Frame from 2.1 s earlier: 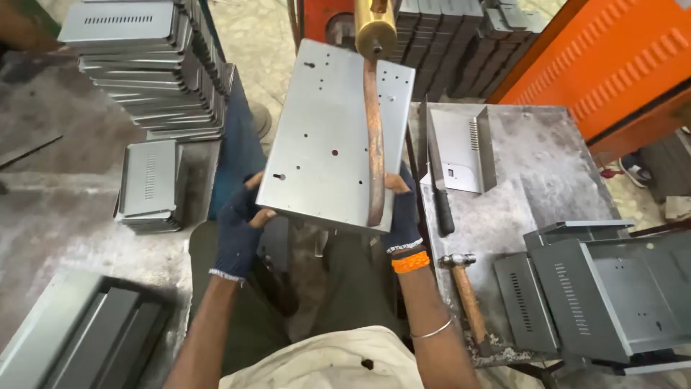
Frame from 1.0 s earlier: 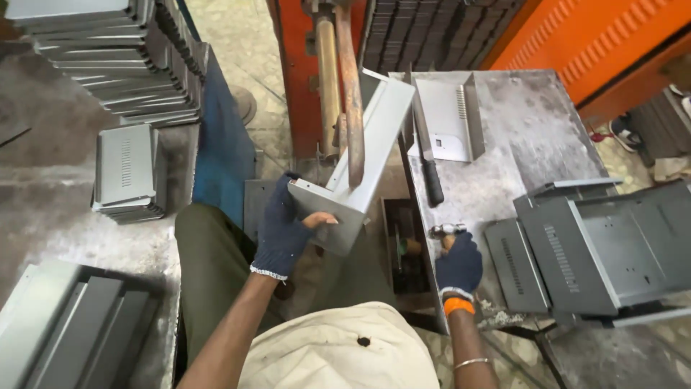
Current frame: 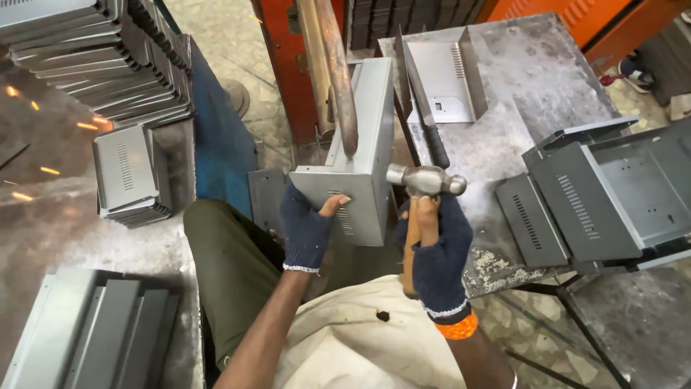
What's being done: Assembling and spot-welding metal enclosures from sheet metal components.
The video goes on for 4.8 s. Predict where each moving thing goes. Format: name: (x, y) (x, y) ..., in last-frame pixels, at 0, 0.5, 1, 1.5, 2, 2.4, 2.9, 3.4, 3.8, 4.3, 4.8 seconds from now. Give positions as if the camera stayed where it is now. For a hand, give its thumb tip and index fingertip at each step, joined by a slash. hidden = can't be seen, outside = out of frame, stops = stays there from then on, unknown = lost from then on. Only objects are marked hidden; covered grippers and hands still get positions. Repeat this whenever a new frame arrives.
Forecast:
grey sheet metal enclosure: (351, 151) (357, 161) (313, 119) (318, 116) (349, 148) (378, 168) (404, 133) (426, 120) (428, 117) (429, 128) (418, 101)
wooden-handled ball-peen hammer: (417, 219) (437, 248) (452, 221) (411, 234) (464, 221) (467, 206) stops
left hand: (356, 200)/(326, 184) (301, 172)/(320, 180) (249, 171)/(280, 152) (258, 173)/(284, 156) (303, 166)/(321, 189) (307, 148)/(308, 139) (351, 157)/(326, 104) (355, 166)/(336, 118) (353, 160)/(335, 116) (356, 177)/(339, 129) (335, 133)/(332, 96)
right hand: (425, 196)/(412, 207) (424, 214)/(415, 212) (434, 190)/(437, 163) (401, 201)/(404, 203) (444, 211)/(454, 199) (470, 175)/(476, 160) (381, 112)/(392, 121) (391, 112)/(402, 119) (390, 110)/(404, 116) (390, 121)/(402, 131) (379, 92)/(389, 99)

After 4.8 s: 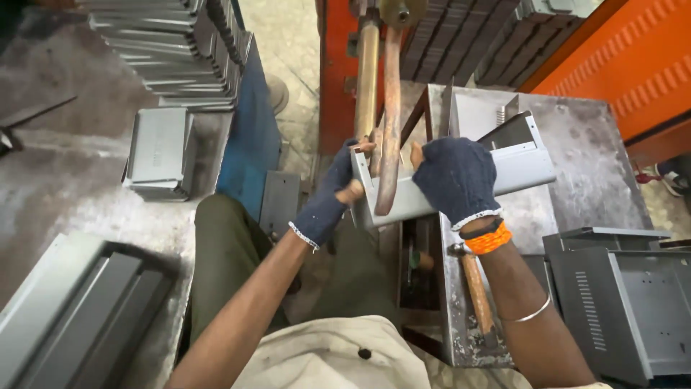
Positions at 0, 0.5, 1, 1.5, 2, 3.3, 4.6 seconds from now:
grey sheet metal enclosure: (453, 173) (451, 202) (335, 249) (293, 147) (298, 143) (311, 141) (298, 270)
left hand: (363, 185)/(369, 144) (295, 166)/(364, 153) (343, 211)/(316, 254) (349, 165)/(342, 163) (366, 160)/(345, 157) (367, 156)/(358, 151) (332, 230)/(325, 250)
right hand: (416, 152)/(425, 159) (425, 190)/(433, 193) (466, 247)/(463, 229) (388, 212)/(411, 167) (379, 213)/(403, 172) (401, 195)/(409, 175) (472, 281)/(479, 283)

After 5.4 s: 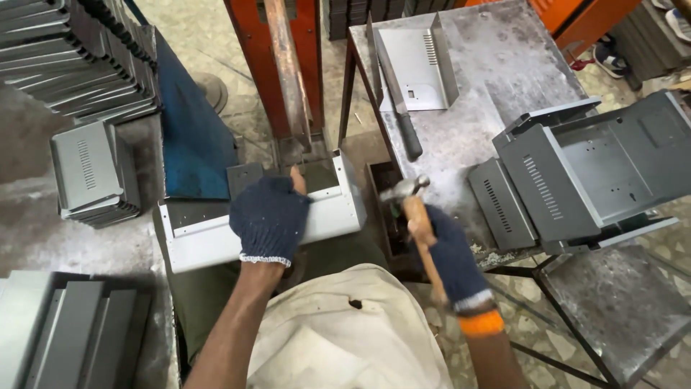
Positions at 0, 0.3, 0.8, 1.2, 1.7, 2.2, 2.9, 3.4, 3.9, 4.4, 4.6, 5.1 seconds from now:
grey sheet metal enclosure: (259, 216) (301, 213) (624, 169) (650, 133) (517, 113) stops
wooden-handled ball-peen hammer: (420, 232) (439, 195) (435, 195) stops
grey sheet metal enclosure: (19, 324) hidden hidden hidden hidden outside (62, 111) (204, 122) (334, 23) (418, 81) (359, 107) (357, 117)
small vented metal end panel: (85, 165) (85, 165) (85, 165) (85, 165) (85, 165) (85, 165) (85, 165) (83, 169) (45, 192) (221, 183) (227, 160) (268, 167)
left hand: (295, 173)/(284, 194) (332, 170)/(314, 203) (584, 304)/(627, 246) (499, 203)/(491, 204) (403, 196)/(391, 193) (60, 332)/outside outside (130, 155)/(127, 157) (41, 194)/(79, 158) (202, 175)/(245, 153) (262, 176)/(253, 153) (255, 165)/(288, 175)
right hand: (416, 229)/(411, 209) (434, 210)/(441, 183) outside outside (419, 183)/(419, 178) (179, 242)/(158, 210) (105, 168)/(116, 113) (207, 160)/(236, 131) (424, 73)/(430, 63) (413, 132)/(434, 104) (361, 147)/(351, 129) (342, 171)/(341, 161)

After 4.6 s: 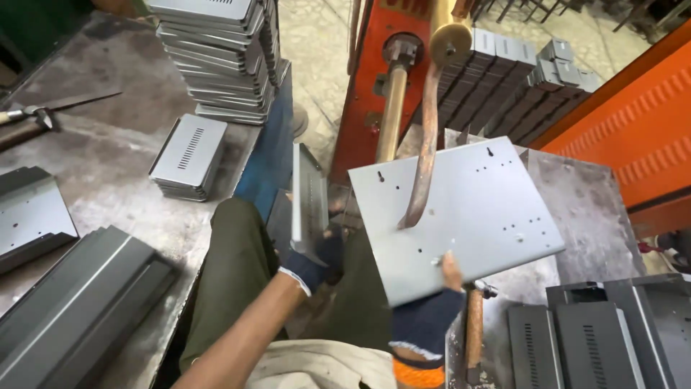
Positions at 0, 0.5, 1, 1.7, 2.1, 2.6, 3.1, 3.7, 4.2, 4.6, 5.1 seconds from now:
grey sheet metal enclosure: (456, 218) (443, 220) (445, 217) (461, 178) (459, 170) (458, 171) (447, 194) (454, 178) (464, 175) (467, 165) (456, 163)
small vented metal end panel: (309, 202) (345, 228) (350, 223) (371, 182) (374, 175) (372, 171) (383, 249) (414, 245) (415, 249) (430, 243) (440, 247)
left hand: (329, 228)/(332, 204) (334, 222)/(354, 240) (351, 229)/(346, 213) (388, 243)/(357, 171) (390, 243)/(362, 166) (391, 243)/(365, 163) (351, 180)/(357, 155) (373, 191)/(395, 180) (374, 187)/(393, 180) (384, 193)/(397, 179) (412, 232)/(395, 185)
right hand: (447, 260)/(440, 235) (414, 268)/(412, 254) (417, 266)/(414, 239) (436, 210)/(441, 210) (433, 211)/(437, 206) (427, 221)/(424, 206) (462, 241)/(460, 231) (487, 223)/(475, 221) (491, 238)/(481, 225) (505, 217)/(488, 208) (502, 200)/(492, 200)

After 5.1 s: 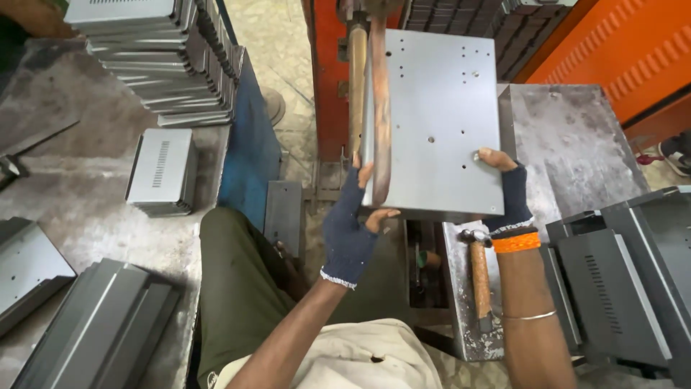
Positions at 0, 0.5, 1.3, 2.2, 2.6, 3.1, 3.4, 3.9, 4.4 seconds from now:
grey sheet metal enclosure: (434, 124) (413, 127) (359, 119) (418, 176) (449, 156) (450, 168) (450, 158) (443, 161) (380, 238)
small vented metal end panel: (432, 215) (403, 212) (336, 202) (350, 187) (359, 186) (360, 197) (361, 184) (360, 199) (349, 241)
left hand: (399, 208)/(372, 163) (363, 206)/(319, 149) (298, 190)/(276, 147) (373, 180)/(353, 133) (374, 194)/(358, 145) (372, 208)/(356, 160) (374, 191)/(358, 144) (336, 182)/(350, 158) (260, 206)/(301, 199)
right hand: (491, 151)/(481, 152) (464, 155)/(455, 158) (405, 163)/(395, 147) (398, 142)/(411, 162) (410, 151)/(418, 153) (410, 162)/(420, 166) (415, 148)/(426, 152) (404, 153)/(416, 157) (423, 196)/(418, 223)

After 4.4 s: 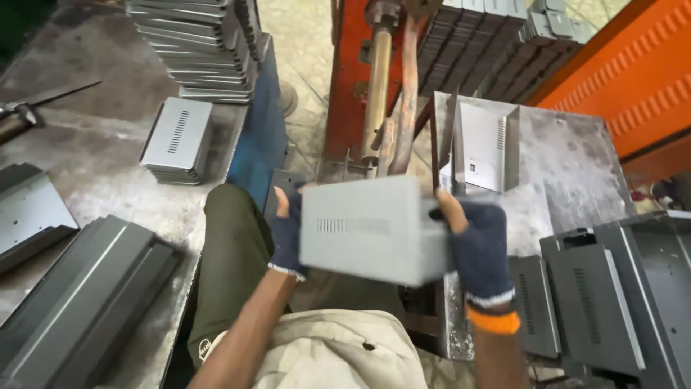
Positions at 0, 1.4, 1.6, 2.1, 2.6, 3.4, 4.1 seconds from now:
grey sheet metal enclosure: (389, 230) (325, 123) (328, 121) (326, 129) (334, 124) (330, 137) (453, 329)
small vented metal end panel: (358, 229) (406, 181) (407, 180) (409, 181) (413, 170) (404, 186) outside
left hand: (275, 187)/(314, 186) (371, 143)/(361, 140) (377, 139)/(364, 138) (380, 145)/(366, 146) (386, 133)/(375, 130) (380, 150)/(368, 150) outside/(504, 378)
right hand: (439, 191)/(430, 217) (395, 191)/(415, 152) (403, 188)/(423, 152) (399, 193)/(419, 159) (428, 164)/(421, 144) (433, 173)/(417, 158) (643, 320)/(608, 348)

